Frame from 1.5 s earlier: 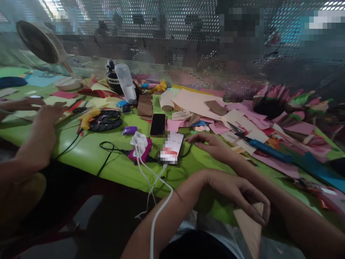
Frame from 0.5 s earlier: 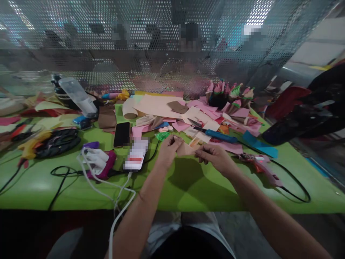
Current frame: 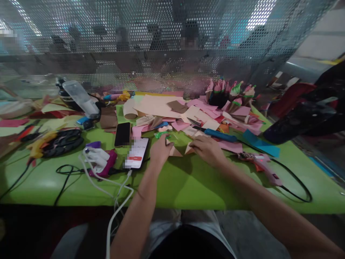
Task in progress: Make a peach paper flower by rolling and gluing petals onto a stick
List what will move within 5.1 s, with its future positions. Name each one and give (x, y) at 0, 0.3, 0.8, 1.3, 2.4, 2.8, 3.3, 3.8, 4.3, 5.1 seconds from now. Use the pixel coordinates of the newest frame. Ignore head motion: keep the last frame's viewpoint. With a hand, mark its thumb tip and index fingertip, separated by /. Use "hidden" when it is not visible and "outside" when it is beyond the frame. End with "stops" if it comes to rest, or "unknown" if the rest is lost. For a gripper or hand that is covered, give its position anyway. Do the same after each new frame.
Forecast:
peach paper triangle: (175, 152) (178, 156) (193, 143) stops
peach paper triangle: (190, 149) (194, 146) (185, 145) (186, 142) (149, 131) (169, 136) (169, 141) (178, 148) (181, 156) (181, 162)
thin yellow-orange stick: hidden hidden hidden hidden hidden (196, 138) (185, 167) (193, 159) (191, 172) (184, 163)
left hand: (172, 144)/(169, 136) (178, 141)/(178, 135) (190, 145)/(187, 140) (188, 144)/(182, 138) (154, 129)/(150, 131) (170, 135)/(168, 136) (171, 143)/(167, 139) (181, 154)/(178, 137) (183, 160)/(177, 142) (178, 153)/(184, 161)
right hand: (194, 145)/(188, 148) (200, 145)/(195, 145) (192, 151)/(187, 152) (186, 153)/(190, 156) (191, 150)/(186, 147) (206, 147)/(203, 145) (199, 167)/(185, 163) (197, 159)/(189, 154) (194, 169)/(186, 164) (198, 167)/(184, 161)

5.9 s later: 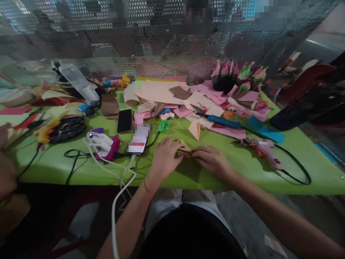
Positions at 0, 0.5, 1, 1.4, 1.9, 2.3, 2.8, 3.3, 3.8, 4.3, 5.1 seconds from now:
left hand: (182, 156)/(186, 149) (183, 161)/(185, 158) (184, 159)/(185, 159) (183, 159)/(186, 159) (184, 160)/(189, 158) (184, 160)/(189, 157) (183, 160)/(188, 157) (184, 159)/(188, 156) (184, 159)/(188, 153) (181, 159)/(185, 150) (182, 165)/(184, 152)

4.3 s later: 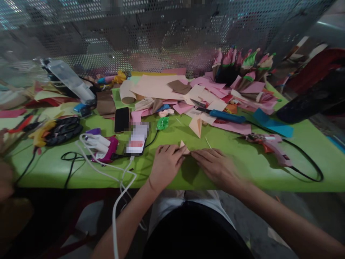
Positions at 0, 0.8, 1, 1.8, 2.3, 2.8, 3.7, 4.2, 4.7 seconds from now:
peach paper triangle: (184, 148) (184, 146) (184, 146) (185, 145) (183, 144) (187, 144) stops
thin yellow-orange stick: (190, 153) (189, 151) (189, 150) (188, 147) (187, 146) (189, 145) stops
left hand: (182, 158)/(186, 149) (183, 164)/(185, 151) (184, 162)/(185, 149) (184, 155)/(186, 146) (180, 157)/(183, 144) (184, 156)/(186, 144) (188, 151)/(186, 137) (189, 153)/(186, 138) (188, 155)/(186, 140)
right hand: (200, 161)/(190, 154) (197, 158)/(188, 151) (197, 158)/(189, 150) (195, 159)/(188, 149) (195, 158)/(189, 146) (194, 155)/(189, 144) (191, 154)/(191, 142) (190, 155)/(190, 143) (191, 157)/(191, 144)

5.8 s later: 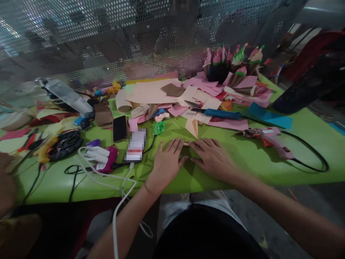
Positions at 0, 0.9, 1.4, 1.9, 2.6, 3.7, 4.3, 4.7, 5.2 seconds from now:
peach paper triangle: (192, 127) (192, 127) (192, 127) (192, 127) (192, 127) (192, 127) (193, 127) (198, 136) (177, 142)
peach paper triangle: (185, 144) (186, 144) (184, 146) (183, 146) (182, 143) hidden hidden hidden (171, 128)
thin yellow-orange stick: (187, 145) (187, 145) (187, 148) (186, 148) (188, 148) (189, 155) (199, 155) (199, 155) (187, 158)
left hand: (186, 158)/(184, 143) (185, 156)/(184, 143) (184, 160)/(183, 145) (185, 161)/(183, 146) (180, 149)/(179, 133) (176, 126)/(178, 113) (185, 127)/(186, 127) (192, 139)/(188, 133) (177, 140)/(173, 132)
right hand: (191, 158)/(188, 146) (193, 157)/(188, 146) (192, 158)/(187, 148) (192, 159)/(186, 147) (197, 147)/(192, 138) (202, 152)/(196, 152) (202, 143)/(202, 141) (206, 139)/(207, 134) (199, 152)/(194, 151)

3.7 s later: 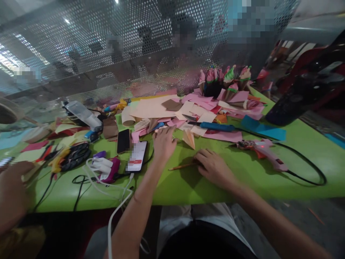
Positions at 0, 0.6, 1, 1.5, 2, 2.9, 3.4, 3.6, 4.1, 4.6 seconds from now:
peach paper triangle: (189, 139) (190, 139) (194, 148) (175, 153) (180, 158) (183, 158) stops
left hand: (174, 138)/(176, 126) (182, 139)/(183, 139) (187, 150)/(184, 145) (175, 152)/(172, 144) (181, 158)/(183, 152) (186, 163)/(184, 154) (182, 170)/(186, 167) (184, 169)/(186, 168) (184, 170)/(186, 169) (185, 173)/(188, 171)
right hand: (199, 163)/(194, 164) (198, 155)/(198, 153) (201, 151)/(202, 146) (196, 163)/(191, 162) (200, 165)/(196, 167) (195, 165)/(189, 164) (196, 167)/(191, 169) (195, 168)/(191, 169) (196, 165)/(194, 166) (195, 167)/(195, 170)

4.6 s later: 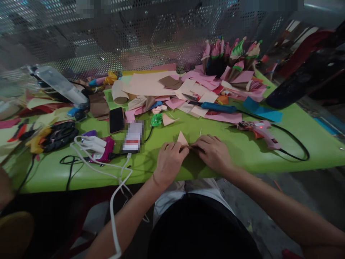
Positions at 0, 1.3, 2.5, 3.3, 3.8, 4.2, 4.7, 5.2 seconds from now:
thin yellow-orange stick: (190, 147) (188, 142) (186, 142) (186, 137) (186, 135) (186, 132) hidden hidden
left hand: (184, 152)/(186, 151) (188, 156)/(187, 143) (186, 156)/(187, 142) (186, 151)/(185, 137) (185, 151)/(184, 137) (185, 145)/(185, 132) (186, 147)/(184, 132) (185, 148)/(184, 134)
right hand: (193, 147)/(193, 149) (196, 148)/(190, 144) (195, 149)/(187, 143) (193, 149)/(186, 140) stops

